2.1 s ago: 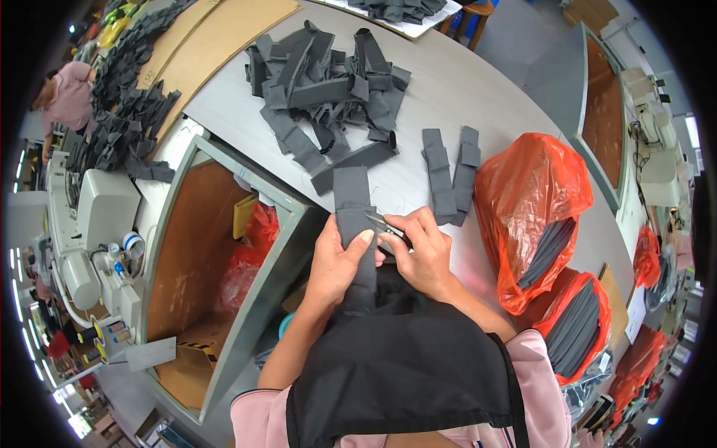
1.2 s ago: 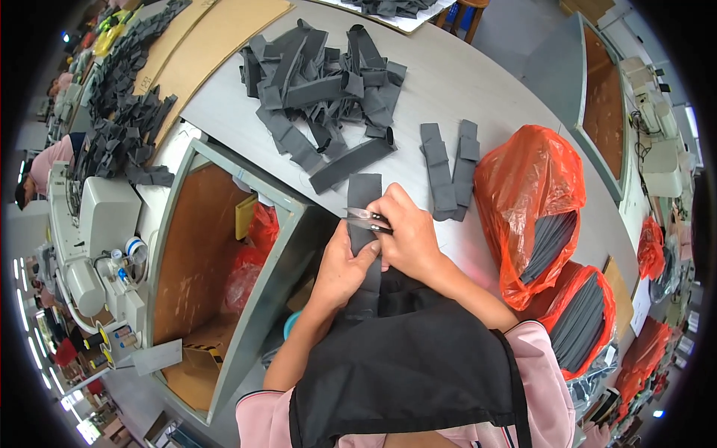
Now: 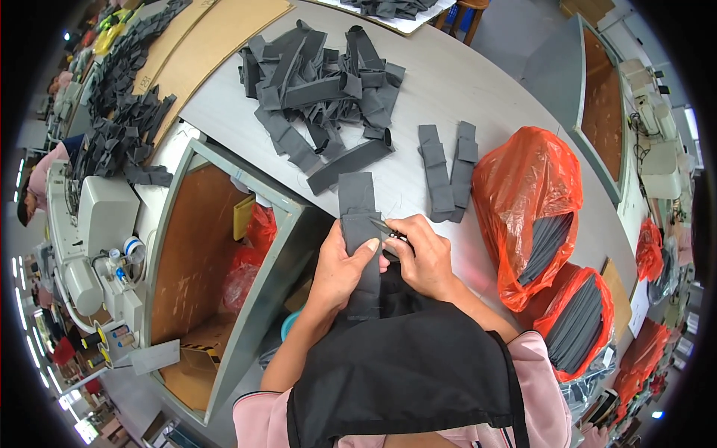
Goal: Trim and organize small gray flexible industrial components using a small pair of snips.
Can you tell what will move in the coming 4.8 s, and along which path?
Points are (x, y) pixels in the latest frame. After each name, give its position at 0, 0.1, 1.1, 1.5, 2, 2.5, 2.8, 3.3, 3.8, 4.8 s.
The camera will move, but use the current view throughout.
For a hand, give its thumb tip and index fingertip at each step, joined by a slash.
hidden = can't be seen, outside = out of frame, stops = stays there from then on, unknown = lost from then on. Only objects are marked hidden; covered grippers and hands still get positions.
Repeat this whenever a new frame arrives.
small thread snips with orange cord: (390, 231) (394, 231) (377, 226) (397, 228) (396, 229) (407, 214) (407, 242) (394, 236) (388, 236) (419, 221)
left hand: (375, 239)/(370, 224) (375, 239)/(371, 225) (383, 242)/(380, 228) (379, 242)/(379, 227) (370, 233)/(378, 233) (366, 230)/(371, 219) (354, 219)/(361, 206) (359, 221)/(364, 207) (368, 238)/(370, 233) (369, 245)/(367, 219)
right hand: (391, 240)/(392, 223) (392, 242)/(393, 224) (386, 235)/(381, 216) (384, 232)/(394, 219) (377, 235)/(385, 217) (396, 224)/(396, 195) (405, 250)/(410, 230) (400, 245)/(399, 229) (391, 246)/(390, 227) (414, 226)/(421, 209)

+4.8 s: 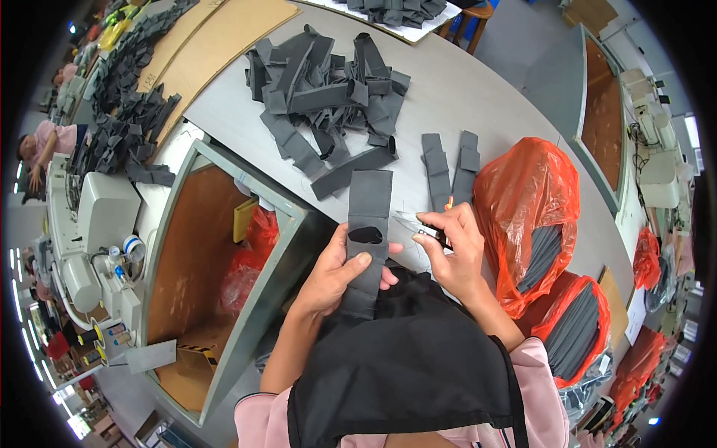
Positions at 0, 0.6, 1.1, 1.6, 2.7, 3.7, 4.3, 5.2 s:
gray fabric strap with loops: (366, 240) (370, 244) (370, 244) (377, 248) (354, 225) (317, 204) hidden (327, 199)
small thread snips with orange cord: (423, 228) (411, 232) (416, 232) (389, 233) (406, 211) (381, 264) (387, 261) (387, 273)
left hand: (374, 251)/(371, 225) (374, 255)/(375, 235) (374, 255)/(374, 231) (382, 261)/(376, 227) (355, 221)/(360, 211) (308, 189)/(317, 185) unknown
right hand: (418, 234)/(425, 217) (409, 238)/(414, 223) (411, 236)/(417, 221) (402, 245)/(394, 228) (405, 222)/(406, 205) (386, 271)/(383, 257) (388, 266)/(388, 253) (386, 280)/(380, 256)

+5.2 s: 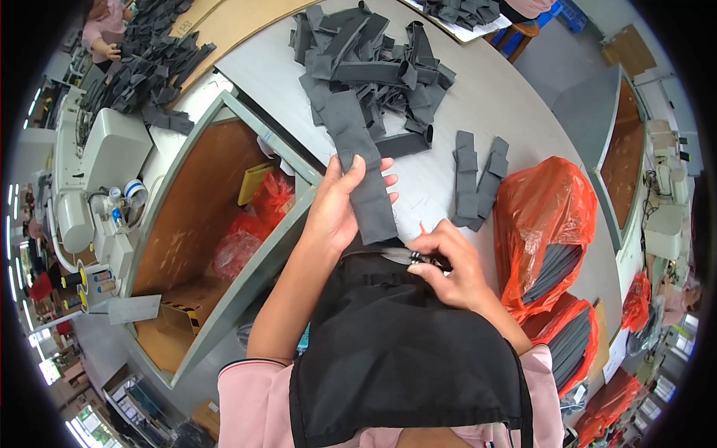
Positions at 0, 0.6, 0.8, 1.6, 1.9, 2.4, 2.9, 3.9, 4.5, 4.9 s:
gray fabric strap with loops: (363, 170) (375, 178) (373, 181) (375, 182) (376, 182) (378, 184) (377, 183) (394, 219) (399, 238) (384, 218)
small thread snips with orange cord: (412, 256) (393, 285) (418, 233) (416, 234) (413, 231) (403, 233) (412, 230) (419, 166) (420, 195) (438, 208)
left hand: (360, 154)/(366, 153) (376, 149)/(375, 147) (375, 154)/(373, 147) (375, 159)/(371, 147) unknown
right hand: (409, 264)/(410, 237) (404, 271)/(392, 257) (416, 245)/(419, 220) (415, 244)/(420, 227) (416, 241)/(420, 226) (406, 243)/(411, 229) (410, 240)/(421, 227) (402, 174)/(405, 180) (404, 198)/(411, 195) (431, 216)/(440, 197)

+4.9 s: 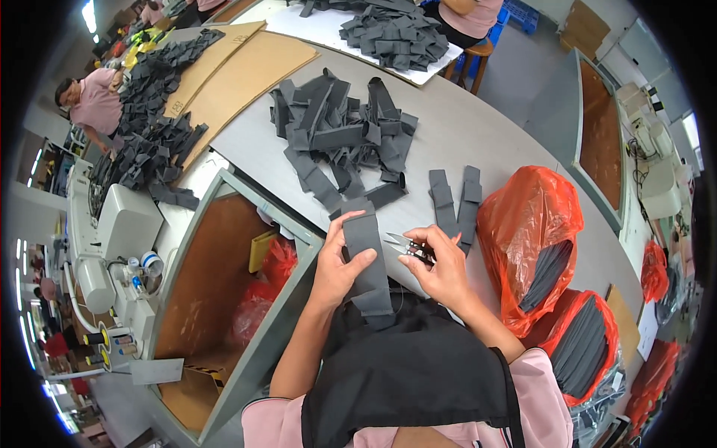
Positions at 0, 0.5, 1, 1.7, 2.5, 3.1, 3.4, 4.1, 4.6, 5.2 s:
small thread snips with orange cord: (411, 246) (405, 247) (402, 254) (408, 255) (390, 298) (394, 239) (401, 254) (392, 257) (389, 261) (405, 259)
left hand: (376, 252)/(371, 228) (379, 258)/(375, 233) (383, 267)/(380, 240) (358, 230)/(360, 228) (353, 211)/(360, 216) (371, 257)/(368, 257) (369, 253)/(367, 256) (376, 258)/(369, 264) (378, 266)/(364, 267) (378, 263)/(364, 269)
right hand: (406, 255)/(410, 237) (403, 253)/(405, 239) (403, 263)/(404, 246) (399, 267)/(404, 247) (393, 292)/(372, 278) (379, 250)/(386, 251) (402, 262)/(406, 244) (396, 262)/(395, 247) (389, 269)/(389, 250) (402, 268)/(405, 250)

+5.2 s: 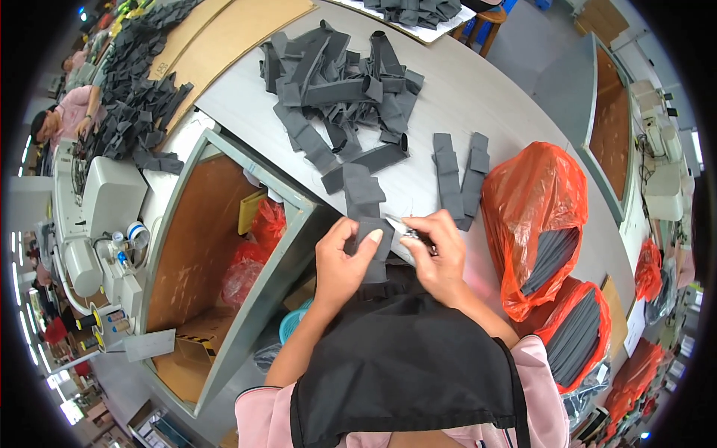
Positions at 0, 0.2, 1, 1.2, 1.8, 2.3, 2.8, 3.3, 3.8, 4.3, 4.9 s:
gray fabric strap with loops: (371, 223) (369, 238) (358, 237) (359, 240) (362, 237) (365, 239) (368, 241) (373, 242) (376, 225) (446, 207) (466, 189)
small thread snips with orange cord: (407, 231) (409, 241) (404, 247) (400, 244) (399, 243) (385, 250) (400, 248) (390, 251) (422, 218) hidden hidden
left hand: (374, 232)/(359, 238) (365, 223)/(358, 244) (346, 212)/(358, 210) (349, 213)/(361, 216) (351, 212)/(362, 221) (358, 214)/(350, 239) (363, 215)/(367, 225) (366, 217)/(363, 238) (369, 238)/(369, 234) (409, 233)/(424, 212) (396, 231)/(401, 217)
right hand: (403, 241)/(407, 221) (395, 248)/(398, 211) (402, 255)/(407, 239) (394, 254)/(393, 240) (392, 251)/(396, 237) (388, 260)/(395, 247) (395, 257)/(408, 243) (388, 262)/(400, 248) (414, 226)/(421, 214) (451, 178)/(444, 173) (479, 174)/(484, 164)

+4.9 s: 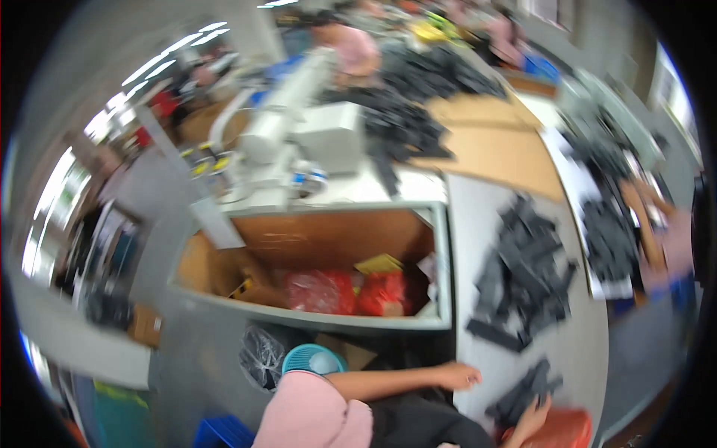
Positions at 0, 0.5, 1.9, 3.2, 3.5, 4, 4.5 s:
small thread snips with orange cord: hidden (515, 404) (538, 349) (553, 326) (562, 267) (548, 222) (540, 227)
left hand: (469, 386)/(478, 381) (461, 392)/(469, 386) (493, 242)/(496, 236) (494, 220)/(494, 219) (495, 225)/(500, 216) (497, 229)/(502, 219) (514, 199)/(518, 195)
right hand: (539, 396)/(547, 393) (506, 399)/(499, 395) (536, 339)/(529, 336) (560, 318)/(556, 319) (562, 263)/(556, 267) (542, 219)/(542, 225) (539, 232)/(542, 224)

